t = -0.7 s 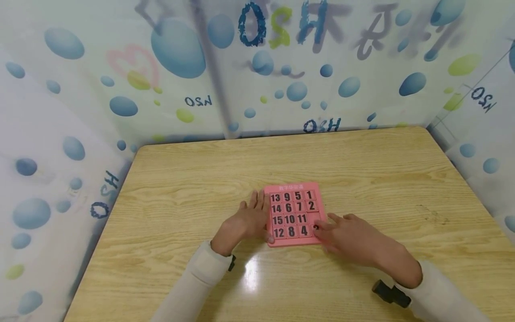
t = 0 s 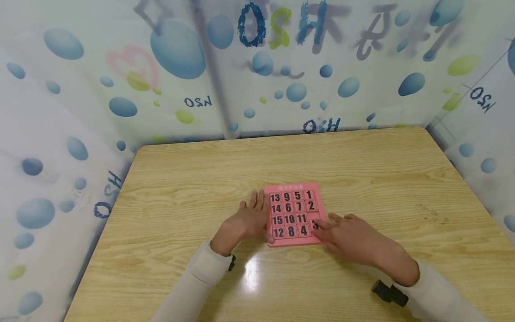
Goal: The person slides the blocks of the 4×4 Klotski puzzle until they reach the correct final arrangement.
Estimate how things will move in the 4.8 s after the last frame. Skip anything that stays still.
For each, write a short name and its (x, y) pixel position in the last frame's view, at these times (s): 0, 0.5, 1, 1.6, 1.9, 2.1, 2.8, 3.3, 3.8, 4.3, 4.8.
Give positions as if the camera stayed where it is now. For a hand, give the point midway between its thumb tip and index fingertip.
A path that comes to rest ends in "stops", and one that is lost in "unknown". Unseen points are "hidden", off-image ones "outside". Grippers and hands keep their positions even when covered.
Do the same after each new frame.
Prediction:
pink number 3 tile: (315, 226) (314, 218) stops
pink number 4 tile: (303, 231) (303, 231) (304, 230) (306, 231) (311, 229) (314, 229) hidden hidden hidden (316, 228) hidden
pink number 8 tile: (291, 232) (291, 232) (291, 232) (291, 232) (291, 232) (291, 232) (291, 232) (291, 232) (295, 231) (301, 231) (303, 230)
right hand: (313, 239) (312, 232) (305, 240) (306, 244) (311, 244) (314, 243) (309, 244) (291, 246) (293, 246) (300, 245) (299, 245)

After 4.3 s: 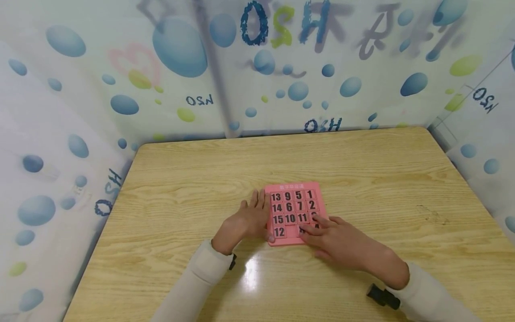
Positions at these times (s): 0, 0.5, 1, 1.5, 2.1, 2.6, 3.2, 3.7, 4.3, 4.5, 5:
pink number 12 tile: (279, 233) (279, 233) (279, 232) (287, 232) (292, 232) hidden hidden (291, 232) stops
pink number 15 tile: (278, 219) (278, 219) (278, 219) (278, 219) (278, 219) (278, 221) (279, 226) (279, 230) stops
right hand: (301, 246) (300, 245) (279, 247) (285, 246) (292, 245) (278, 232) (276, 239) (277, 244) (277, 237) (275, 224) (275, 224)

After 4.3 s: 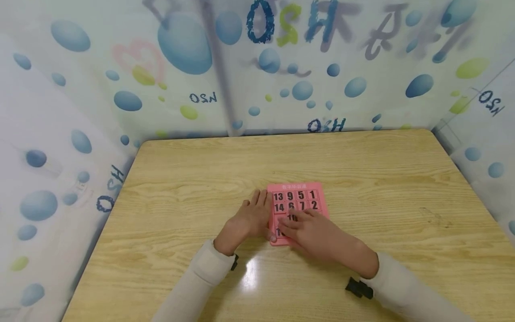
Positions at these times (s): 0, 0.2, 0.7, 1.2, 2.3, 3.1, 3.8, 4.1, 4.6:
pink number 14 tile: (279, 207) (279, 207) (279, 210) (279, 217) stops
pink number 13 tile: (278, 197) (278, 197) (278, 197) (278, 197) (277, 197) (278, 203) (279, 208) stops
right hand: (279, 237) (278, 224) (277, 224) (279, 231) (276, 213) (276, 218) (279, 220) (284, 209) (282, 209)

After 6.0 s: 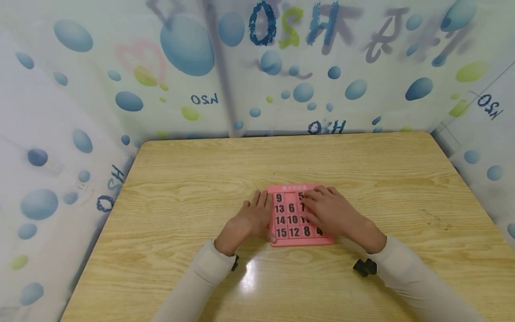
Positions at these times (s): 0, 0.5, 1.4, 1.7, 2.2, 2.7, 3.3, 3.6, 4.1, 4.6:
pink number 2 tile: hidden hidden hidden (315, 206) hidden hidden (314, 207) (315, 206) (313, 201) (313, 196)
pink number 5 tile: (301, 196) (296, 197) (290, 197) stops
pink number 1 tile: hidden hidden hidden (312, 196) (311, 196) (303, 197) stops
right hand: (297, 208) (292, 210) (293, 207) (307, 206) (305, 206) (297, 207) (308, 215) (310, 219) (309, 214) (308, 209)

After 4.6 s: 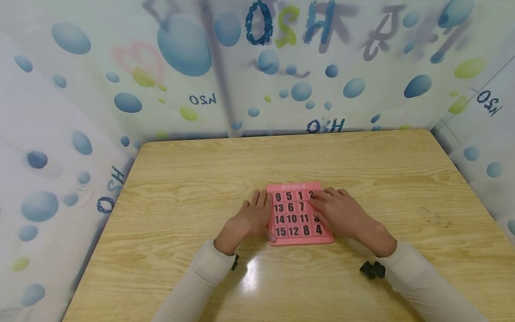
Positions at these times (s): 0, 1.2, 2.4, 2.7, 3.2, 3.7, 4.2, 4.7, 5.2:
pink number 3 tile: (316, 218) (316, 215) (313, 206) (315, 201) stops
pink number 4 tile: (319, 230) (319, 230) (319, 230) (319, 230) (319, 229) (318, 221) (317, 217) (315, 210) (314, 207)
pink number 8 tile: (306, 231) (306, 231) (306, 231) (306, 231) (306, 231) (306, 231) (306, 231) (306, 231) (305, 217)
right hand: (307, 208) (312, 228) (309, 219) (314, 233) (315, 242) (313, 235) (311, 228) (309, 219) (303, 220)

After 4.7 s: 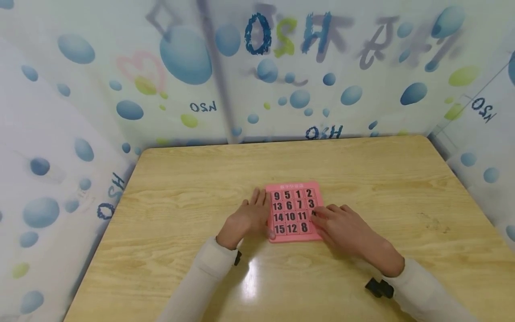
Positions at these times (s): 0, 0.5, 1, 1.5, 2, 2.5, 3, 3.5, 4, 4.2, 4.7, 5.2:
pink number 8 tile: (304, 227) (304, 221) (308, 220) (314, 220) hidden hidden hidden hidden hidden hidden hidden hidden
pink number 12 tile: (291, 228) (291, 228) (291, 228) (291, 228) (291, 228) (292, 219) (299, 219) hidden hidden hidden hidden hidden
pink number 15 tile: (279, 229) (279, 229) (279, 229) (279, 229) (279, 229) (279, 229) (279, 229) (277, 220) (281, 220) (284, 220) (283, 219) hidden
pink number 14 tile: (278, 217) (278, 217) (278, 217) (278, 217) (278, 217) (278, 217) (278, 217) (278, 217) (278, 217) (278, 217) (278, 217) (271, 209)
right hand: (309, 224) (302, 225) (305, 232) (312, 230) (298, 229) (292, 237) (302, 234) (284, 233) (281, 234) (286, 234) (288, 233) (271, 225)

